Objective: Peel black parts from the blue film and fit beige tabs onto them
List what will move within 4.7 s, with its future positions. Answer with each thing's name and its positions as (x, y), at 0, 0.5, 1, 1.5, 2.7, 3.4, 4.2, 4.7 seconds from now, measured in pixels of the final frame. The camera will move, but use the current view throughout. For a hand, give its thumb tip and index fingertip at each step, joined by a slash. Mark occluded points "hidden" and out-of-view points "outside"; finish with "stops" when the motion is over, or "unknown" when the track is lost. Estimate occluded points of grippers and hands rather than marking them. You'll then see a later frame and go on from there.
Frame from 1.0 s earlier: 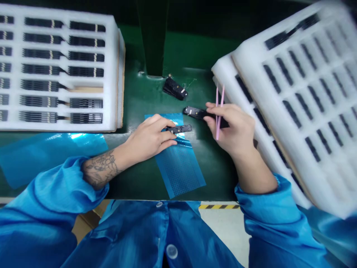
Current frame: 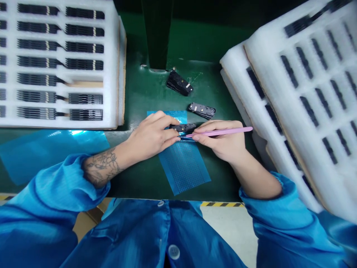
pink tweezers: (219, 132) (218, 134) (219, 133) (229, 128) (229, 126) (202, 133) (217, 121) (198, 136)
blue film sheet with rows of tiny tabs: (180, 154) (179, 154) (179, 154) (179, 154) (177, 155) (177, 155) (178, 159) (176, 167)
flat black part: (182, 128) (181, 128) (181, 128) (181, 128) (183, 129) (180, 128) (197, 112) hidden
stack of flat black parts: (201, 112) (201, 112) (201, 112) (201, 112) (201, 112) (201, 112) (199, 115) (179, 130)
left hand: (179, 140)/(176, 135) (179, 140)/(176, 136) (178, 140)/(176, 136) (179, 140)/(177, 136) (179, 139)/(178, 134) (178, 143)/(178, 135) (177, 139)/(179, 127) (173, 132)/(176, 126)
right hand: (191, 137)/(194, 132) (191, 138)/(193, 134) (190, 138)/(193, 135) (198, 130)/(202, 129) (198, 126)/(203, 127) (189, 135)/(190, 135) (202, 121)/(204, 123) (184, 136)/(184, 137)

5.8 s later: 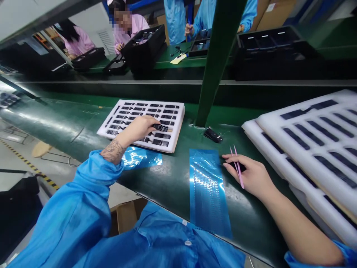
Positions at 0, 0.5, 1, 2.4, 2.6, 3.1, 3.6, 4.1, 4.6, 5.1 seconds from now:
pink tweezers: (237, 167) (237, 167) (237, 166) (228, 161) (230, 162) (237, 167) (241, 166) (237, 166) (244, 164) (242, 163)
second stack of flat black parts: hidden hidden (162, 121) (212, 153) (214, 155) (214, 155) (215, 154) (216, 156) (217, 154) (223, 156)
left hand: (157, 128)/(162, 124) (163, 122)/(165, 124) (165, 124)/(165, 120) (223, 151)/(216, 146) (223, 150)/(213, 148) (220, 146)/(212, 146) (217, 139)/(221, 149) (218, 146)/(219, 148) (217, 144)/(217, 145) (220, 149)/(219, 149)
right hand: (225, 166)/(227, 163) (225, 166)/(226, 164) (225, 163)/(225, 163) (221, 160)/(222, 163) (221, 159)/(224, 164) (222, 161)/(227, 168) (230, 163)/(228, 168) (222, 162)/(229, 168) (224, 159)/(237, 163) (226, 161)/(233, 167)

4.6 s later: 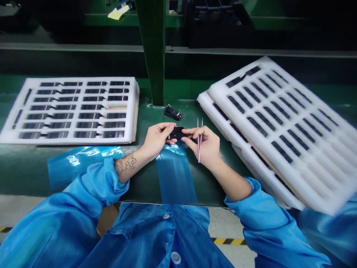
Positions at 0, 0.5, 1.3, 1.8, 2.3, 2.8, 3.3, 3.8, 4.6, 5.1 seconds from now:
pink tweezers: (200, 140) (197, 139) (198, 133) (209, 145) (208, 146) (206, 147) (208, 147) (209, 148) (207, 147) (215, 136)
left hand: (175, 125)/(176, 126) (179, 129)/(178, 129) (173, 140)/(173, 133) (180, 161)/(180, 153) (179, 155)/(180, 154) (180, 155)/(180, 154) (180, 155)/(180, 154) (180, 155)/(179, 154) (179, 155)/(179, 154) (178, 148)/(179, 144)
right hand: (183, 139)/(194, 140) (184, 141)/(191, 145) (188, 135)/(193, 137) (192, 146)/(189, 144) (188, 153)/(190, 149) (188, 154)/(190, 150) (189, 153)/(190, 151) (187, 153)/(188, 151) (187, 153)/(190, 151) (196, 135)/(199, 136)

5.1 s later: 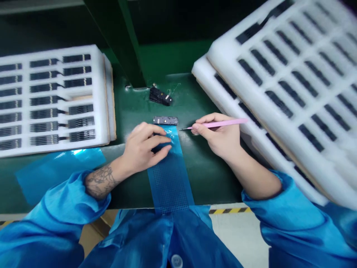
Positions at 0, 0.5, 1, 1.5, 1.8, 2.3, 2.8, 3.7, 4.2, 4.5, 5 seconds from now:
pink tweezers: (216, 124) (210, 115) (210, 115) (209, 116) (209, 116) (212, 116) (211, 125) (203, 135) (203, 133) (206, 130) (218, 117)
blue film sheet with rows of tiny tabs: (168, 167) (168, 167) (168, 167) (168, 167) (168, 167) (168, 167) (168, 167) (173, 161) (173, 160) (173, 161) (171, 163)
second stack of flat black parts: (166, 121) (172, 125) (173, 125) (173, 124) (173, 125) (171, 121) (173, 123) (175, 129) stops
left hand: (169, 145)/(170, 139) (168, 129)/(170, 127) (169, 129)/(170, 127) (169, 128)/(170, 127) (169, 129)/(171, 126) (165, 127)/(169, 127) (170, 156)/(171, 145) (171, 150)/(169, 144) (172, 150)/(170, 143) (171, 151)/(171, 143) (169, 136)/(172, 131)
right hand: (191, 126)/(195, 125) (185, 115)/(190, 116) (184, 116)/(189, 117) (184, 117)/(189, 119) (184, 117)/(190, 119) (191, 117)/(195, 118) (186, 133)/(191, 128) (179, 143)/(184, 140) (179, 143)/(184, 140) (184, 136)/(190, 135) (192, 119)/(201, 118)

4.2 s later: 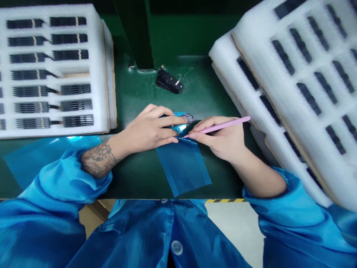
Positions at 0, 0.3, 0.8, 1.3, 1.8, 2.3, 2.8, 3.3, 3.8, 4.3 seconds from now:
pink tweezers: (216, 127) (220, 124) (235, 110) (235, 110) (235, 110) (226, 114) (224, 113) (224, 114) (238, 114) (205, 127)
second stack of flat black parts: (181, 120) (181, 119) (182, 120) (181, 119) (179, 122) (180, 123) (179, 123) (179, 122) (179, 127) (185, 125)
flat black part: hidden hidden (183, 118) (183, 118) (179, 120) (169, 105) stops
left hand: (177, 143)/(175, 136) (177, 144)/(176, 135) (176, 128)/(179, 122) (173, 123)/(176, 123) (172, 127)/(178, 123) (177, 130)/(178, 123) (178, 129)/(177, 127) (178, 128)/(177, 128) (177, 132)/(178, 130) (175, 126)/(175, 128)
right hand: (188, 136)/(193, 134) (194, 129)/(200, 128) (205, 110)/(214, 110) (207, 109)/(215, 110) (206, 109)/(215, 109) (199, 113)/(206, 115) (195, 114)/(200, 115) (194, 114)/(201, 116) (219, 110)/(212, 105) (188, 132)/(196, 128)

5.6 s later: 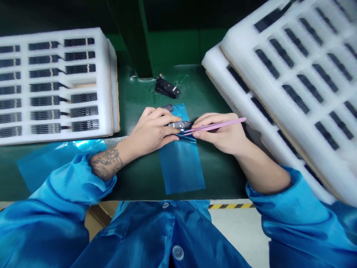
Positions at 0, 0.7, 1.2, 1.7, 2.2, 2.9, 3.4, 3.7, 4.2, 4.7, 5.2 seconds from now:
pink tweezers: (213, 127) (213, 127) (212, 127) (212, 127) (213, 127) (213, 127) (212, 126) (220, 120) (224, 116) stops
left hand: (179, 138)/(180, 130) (180, 137)/(179, 131) (180, 136)/(179, 131) (180, 136)/(179, 131) (180, 136)/(179, 131) (180, 136)/(179, 131) (180, 136)/(179, 131) (179, 137)/(178, 131) (175, 129)/(179, 127) stops
right hand: (191, 137)/(192, 130) (188, 134)/(190, 131) (188, 134)/(190, 131) (188, 134)/(190, 131) (189, 134)/(190, 131) (188, 133)/(190, 130) (188, 134)/(189, 130) (195, 125)/(197, 125) (199, 118)/(201, 119) (197, 118)/(200, 119) (198, 116)/(202, 117)

